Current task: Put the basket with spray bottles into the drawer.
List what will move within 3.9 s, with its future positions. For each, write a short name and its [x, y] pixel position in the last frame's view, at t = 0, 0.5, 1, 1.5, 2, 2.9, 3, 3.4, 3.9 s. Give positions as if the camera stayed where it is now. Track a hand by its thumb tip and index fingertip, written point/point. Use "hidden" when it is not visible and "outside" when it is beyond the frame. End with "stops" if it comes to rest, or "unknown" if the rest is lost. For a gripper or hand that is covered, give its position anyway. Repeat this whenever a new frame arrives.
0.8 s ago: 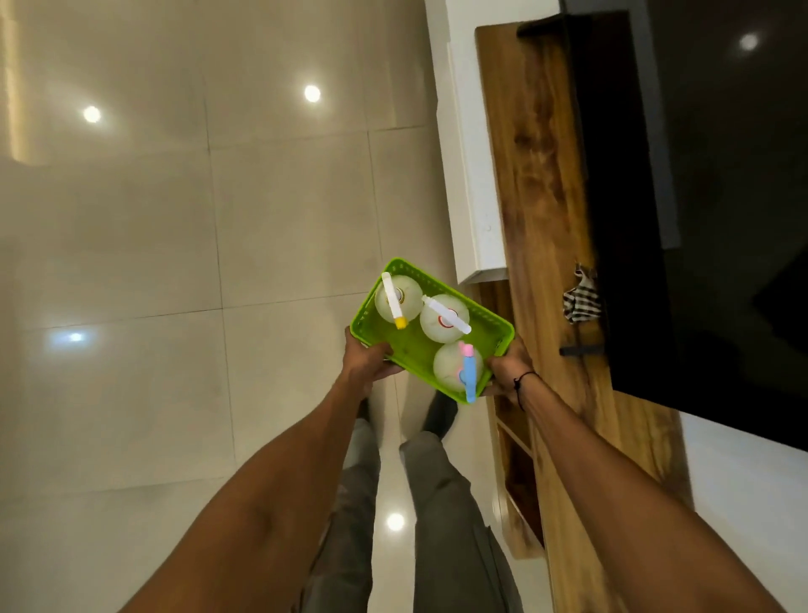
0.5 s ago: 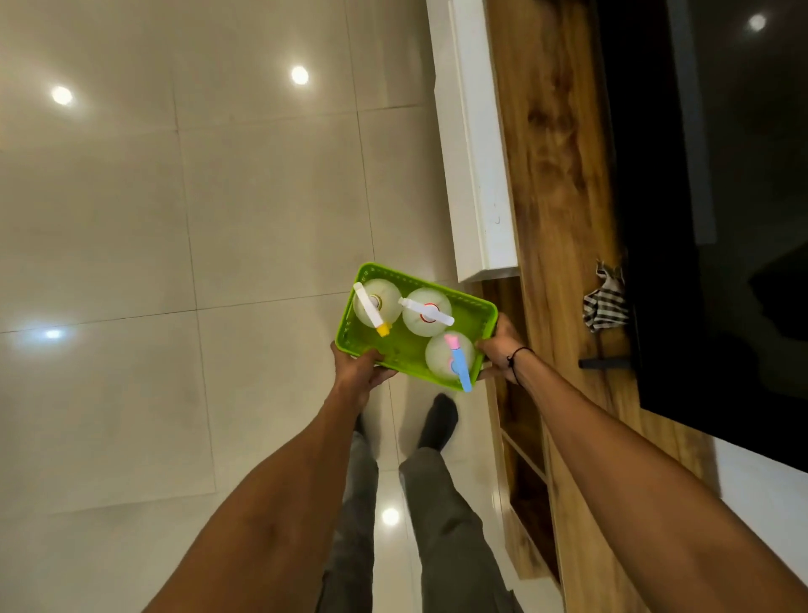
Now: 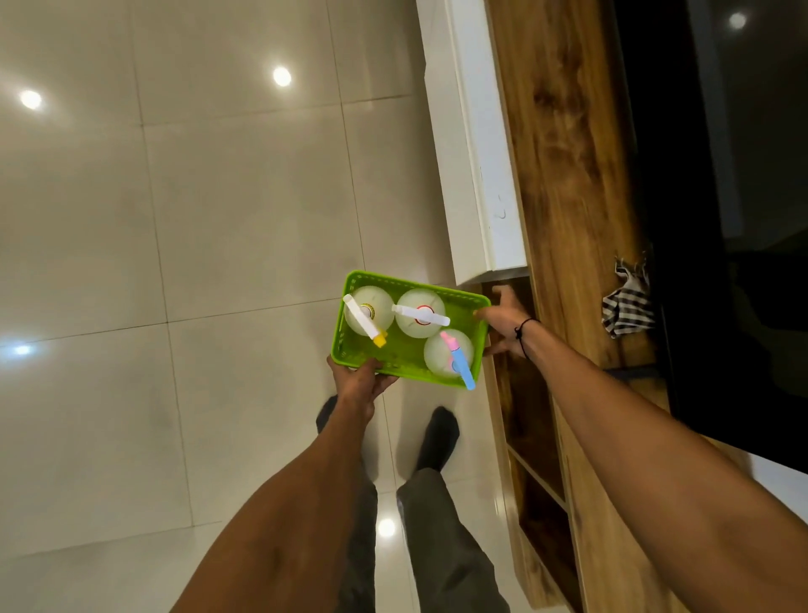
green basket with spray bottles: [410, 329] [394, 328] [377, 337] [356, 342] [328, 339] [279, 344] [273, 332] [297, 213] [364, 134]
white drawer: [452, 145] [452, 145] [445, 165] [427, 162] [407, 171] [391, 149] stops
left hand: [385, 363]/[354, 348] [370, 361]/[341, 347] [354, 372]/[325, 359] [334, 379]/[305, 367] [310, 382]/[281, 374] [249, 386]/[221, 374] [234, 372]/[208, 353] [231, 234]/[218, 198] [311, 110]/[301, 94]
right hand: [474, 317]/[491, 292] [469, 315]/[489, 274] [447, 321]/[456, 276] [426, 315]/[408, 280] [390, 305]/[362, 287] [346, 306]/[325, 296] [347, 300]/[329, 288] [388, 228]/[372, 202] [428, 155]/[421, 153]

